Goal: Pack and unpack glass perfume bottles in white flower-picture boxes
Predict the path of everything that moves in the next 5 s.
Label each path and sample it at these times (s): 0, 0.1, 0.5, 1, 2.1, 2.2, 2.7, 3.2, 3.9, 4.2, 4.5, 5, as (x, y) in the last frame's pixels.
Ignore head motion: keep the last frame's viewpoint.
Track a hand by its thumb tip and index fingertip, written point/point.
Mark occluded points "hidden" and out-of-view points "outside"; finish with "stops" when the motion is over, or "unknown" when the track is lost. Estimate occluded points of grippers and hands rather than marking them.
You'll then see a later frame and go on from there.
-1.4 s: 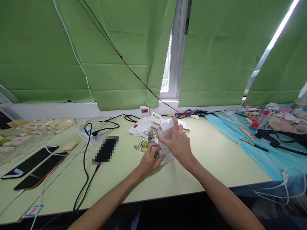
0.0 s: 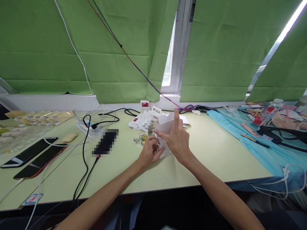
left hand: (163, 148)/(159, 143) (163, 148)/(159, 142) (163, 147)/(158, 140) (163, 148)/(158, 139) (163, 146)/(158, 137) (162, 145)/(158, 137) (162, 145)/(156, 137) (160, 144)/(156, 136) (158, 141)/(156, 140) (158, 141)/(157, 139) (157, 140)/(155, 137) (156, 139)/(154, 129)
right hand: (154, 129)/(175, 108) (154, 129)/(176, 108) (155, 129)/(176, 108) (156, 128)/(176, 109) (158, 129)/(174, 111) (158, 129)/(174, 111) (162, 128)/(169, 115) (172, 129)/(175, 118) (173, 128)/(171, 125) (173, 128)/(172, 125) (171, 130)/(172, 125) (170, 133)/(170, 126)

